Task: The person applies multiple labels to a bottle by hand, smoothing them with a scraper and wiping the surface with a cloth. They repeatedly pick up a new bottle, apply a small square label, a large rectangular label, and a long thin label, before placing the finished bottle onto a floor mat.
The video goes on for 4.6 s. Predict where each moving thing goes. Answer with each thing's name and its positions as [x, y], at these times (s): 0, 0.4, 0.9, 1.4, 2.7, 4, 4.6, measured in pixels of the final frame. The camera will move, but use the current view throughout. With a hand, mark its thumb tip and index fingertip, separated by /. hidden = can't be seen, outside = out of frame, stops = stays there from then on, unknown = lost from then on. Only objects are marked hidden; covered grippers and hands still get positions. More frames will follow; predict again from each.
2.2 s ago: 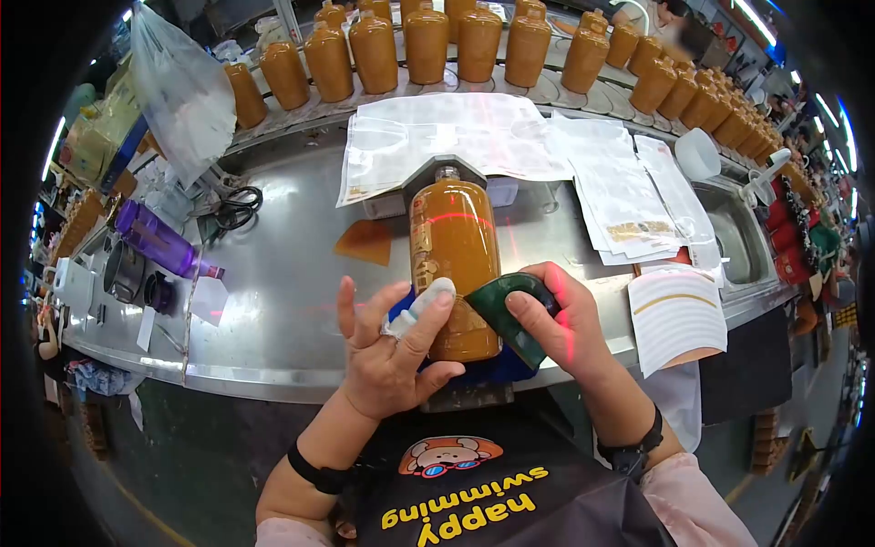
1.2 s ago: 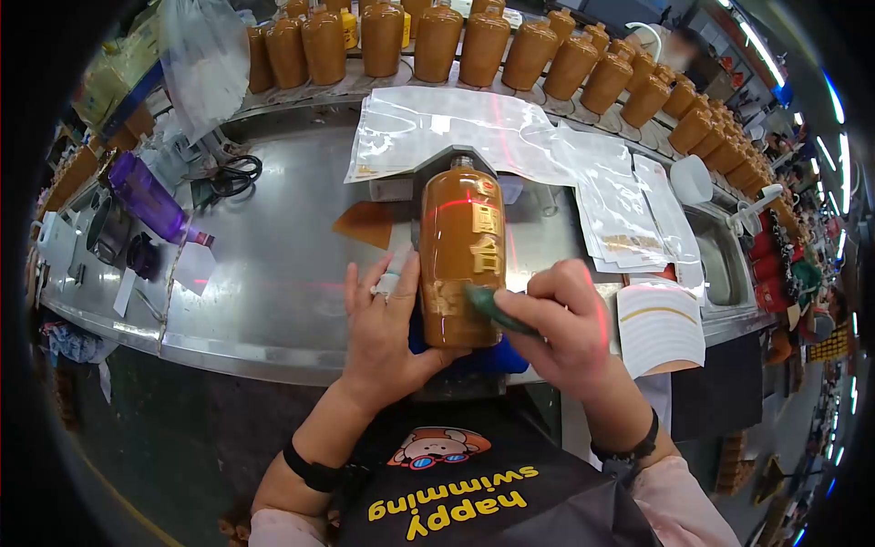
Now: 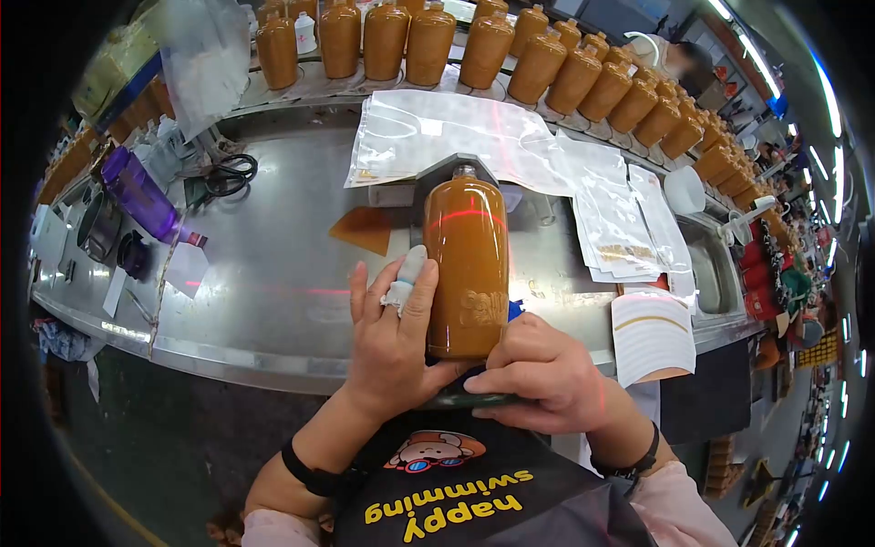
brown ceramic bottle: [466, 263] [472, 253] [477, 263] [477, 263] [485, 273] [475, 267] [479, 266]
dark green scraper: [468, 397] [523, 324] [508, 321] [502, 333] hidden hidden hidden
long thin gold label strip: [654, 319] [654, 319] [654, 319] [654, 319] [644, 322] [474, 354] [496, 350]
left hand: [472, 355]/[430, 264] [483, 361]/[478, 283] [470, 358]/[453, 296] [468, 376]/[448, 317] [456, 351]/[434, 288] [440, 341]/[425, 324] [476, 344]/[437, 284]
right hand: [495, 378]/[486, 359] [533, 308]/[531, 302] [514, 306]/[514, 306] [518, 322]/[516, 316] [644, 328]/[647, 316] [510, 357]/[516, 350] [518, 355]/[523, 347]

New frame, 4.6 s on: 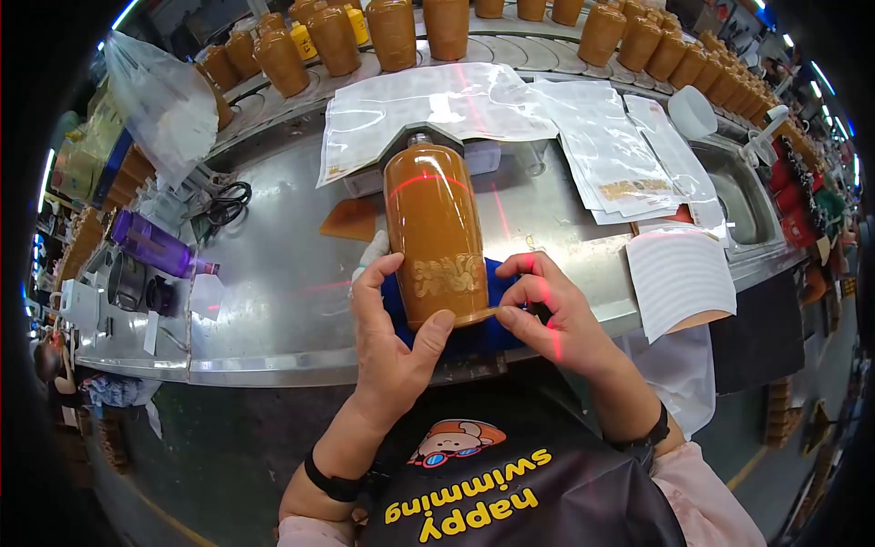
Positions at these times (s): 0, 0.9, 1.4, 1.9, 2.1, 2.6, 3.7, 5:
long thin gold label strip: [472, 317] [462, 319] [467, 319] [474, 316] [477, 316] [474, 317] [506, 310] [509, 311]
left hand: [447, 314]/[396, 259] [431, 311]/[392, 255] [440, 314]/[389, 254] [438, 348]/[446, 355] [431, 348]/[439, 350] [431, 315]/[408, 291] [441, 353]/[457, 351] [429, 354]/[441, 354]
right hand: [502, 319]/[507, 310] [485, 320]/[503, 312] [486, 322]/[501, 313] [484, 324]/[495, 312] [488, 325]/[498, 313] [486, 326]/[496, 314] [514, 323]/[523, 315] [526, 316]/[535, 310]

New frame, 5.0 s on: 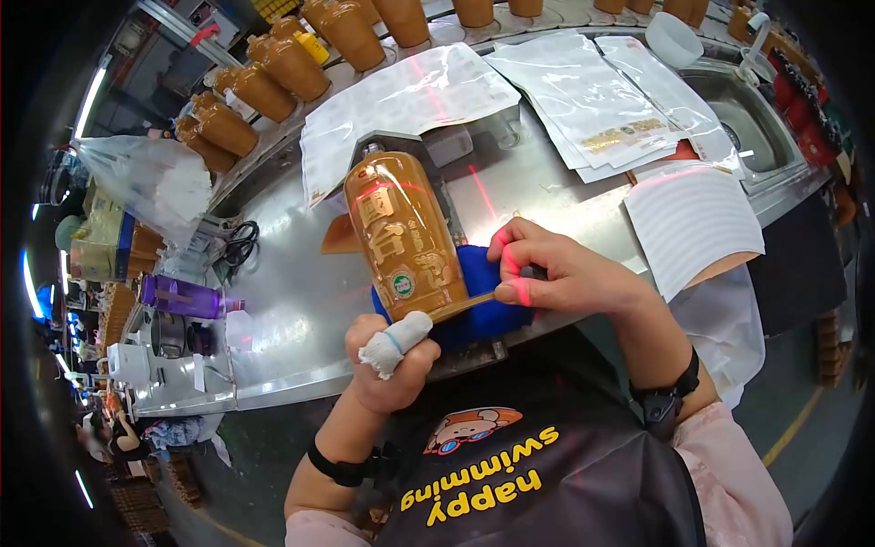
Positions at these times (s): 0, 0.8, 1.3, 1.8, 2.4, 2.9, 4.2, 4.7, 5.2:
left hand: [423, 351]/[432, 350] [424, 355]/[433, 348] [424, 352]/[436, 346] [441, 343]/[461, 338] [432, 342]/[450, 344] [454, 338]/[473, 327] [439, 311]/[369, 255] stops
right hand: [502, 301]/[517, 292] [502, 299]/[518, 292] [493, 303]/[509, 293] [488, 303]/[503, 298] [481, 307]/[498, 296] [479, 307]/[494, 298] [468, 321]/[481, 301] stops

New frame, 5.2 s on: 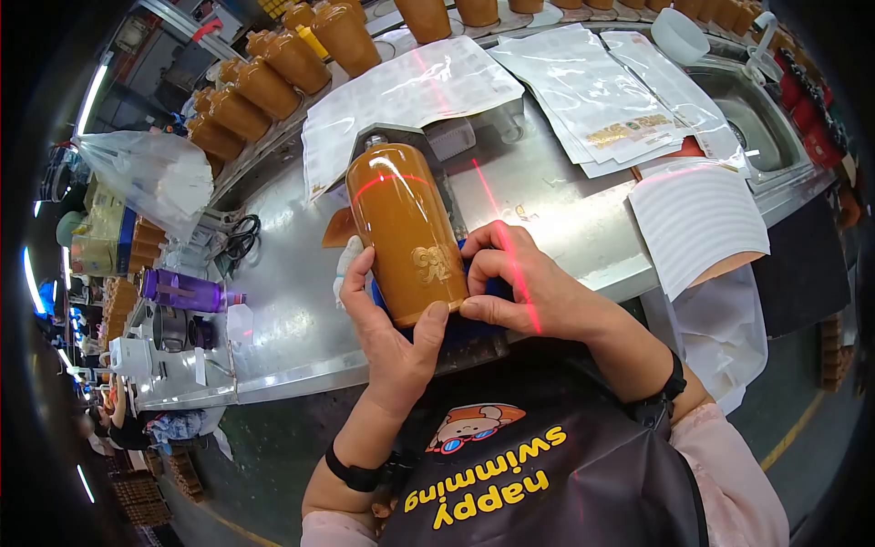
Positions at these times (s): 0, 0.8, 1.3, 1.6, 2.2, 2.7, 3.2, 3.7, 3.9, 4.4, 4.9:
brown ceramic bottle: [406, 231] [405, 231] [405, 229] [408, 229] [408, 227] [412, 226] [408, 227] [408, 226] [408, 226] [403, 221] [387, 265]
dark green scraper: hidden hidden hidden hidden [450, 305] [461, 297] [468, 297] [473, 297] [470, 300] hidden hidden
long thin gold label strip: [451, 305] [452, 305] [451, 306] [444, 309] [418, 312] [419, 315] [418, 317] [425, 314] [424, 312] hidden hidden
left hand: [440, 305]/[369, 251] [441, 306]/[367, 250] [426, 345]/[442, 338] [415, 349]/[430, 343] [400, 360]/[394, 337] [427, 318]/[374, 272] [428, 314]/[363, 264] [437, 308]/[369, 250] [423, 320]/[368, 275] [467, 331]/[476, 303] [356, 324]/[353, 298]

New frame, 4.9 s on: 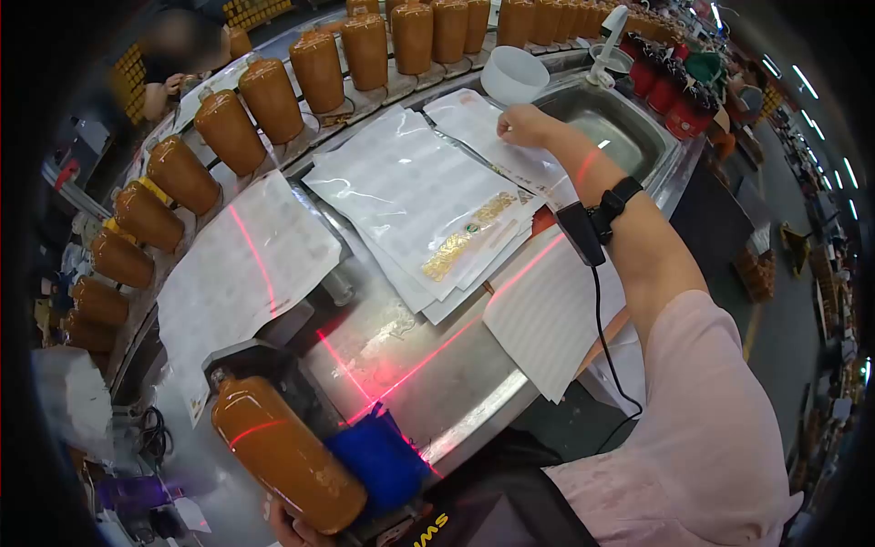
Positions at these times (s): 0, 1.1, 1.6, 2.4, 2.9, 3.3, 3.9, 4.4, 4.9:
brown ceramic bottle: [284, 451] [267, 448] [269, 450] [271, 446] [282, 453] stops
dark green scraper: hidden hidden [593, 142] [588, 32] [647, 87] [674, 142] [756, 165] [770, 223] [771, 243]
white label backing sheet: [499, 141] [525, 157] [513, 142] [522, 44] [569, 108] [592, 154] [688, 168] [723, 188] [732, 214]
small square gold label: hidden hidden hidden hidden [486, 96] [492, 138] [548, 298] stops
square label with text lines: hidden hidden hidden [541, 1] [560, 38] [563, 93] [630, 124] [674, 151] [585, 251]
left hand: [287, 520]/[272, 491] [278, 507]/[267, 484] [282, 506]/[270, 484] [251, 514]/[249, 492] [540, 237]/[446, 134] [505, 164]/[499, 169] [547, 335]/[545, 310] [687, 155]/[658, 135] [587, 237]/[581, 238]
right hand: [507, 137]/[504, 137] [606, 186]/[610, 188] [566, 109]/[564, 117] outside outside [670, 63]/[633, 54] [770, 118]/[750, 95] [777, 168]/[753, 141] [781, 217]/[776, 204]

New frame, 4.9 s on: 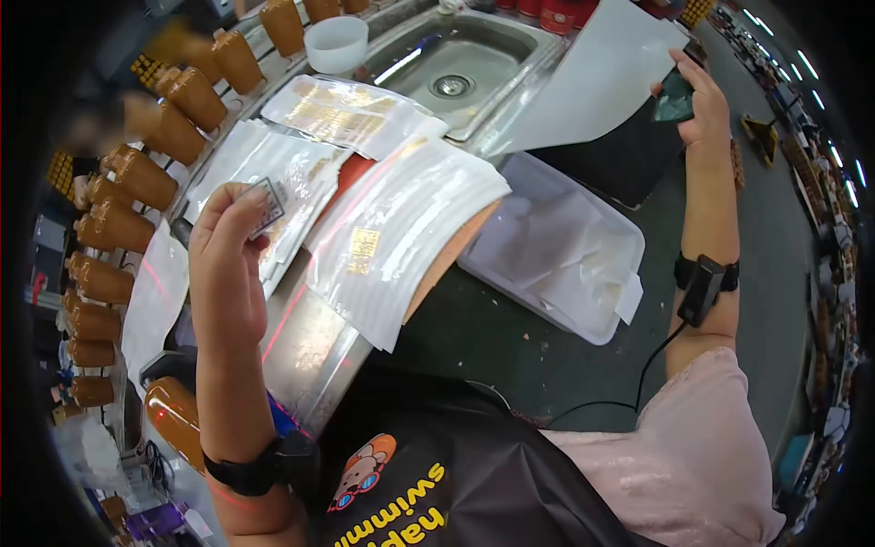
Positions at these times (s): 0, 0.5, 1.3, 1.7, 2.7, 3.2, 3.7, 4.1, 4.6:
brown ceramic bottle: [176, 421] [176, 421] [176, 421] [176, 421] [185, 442] [191, 436] stops
square label with text lines: [267, 204] [299, 245] [280, 252] [244, 279] [184, 366] [175, 447] [177, 442] [174, 436] [174, 435]
left hand: [255, 192]/[258, 195] [285, 243]/[292, 240] [275, 267]/[280, 258] [230, 364]/[216, 337] [246, 473]/[174, 461] [251, 479]/[187, 453] [174, 443]/[159, 418] [162, 437]/[158, 410] [167, 438]/[158, 412]
right hand: [675, 62]/[664, 50] [501, 149]/[494, 131] [308, 265]/[314, 258] [236, 258]/[241, 245] [178, 358]/[182, 346] [171, 442]/[164, 429] [163, 432]/[149, 422] [189, 449]/[155, 437] [191, 449]/[154, 434]

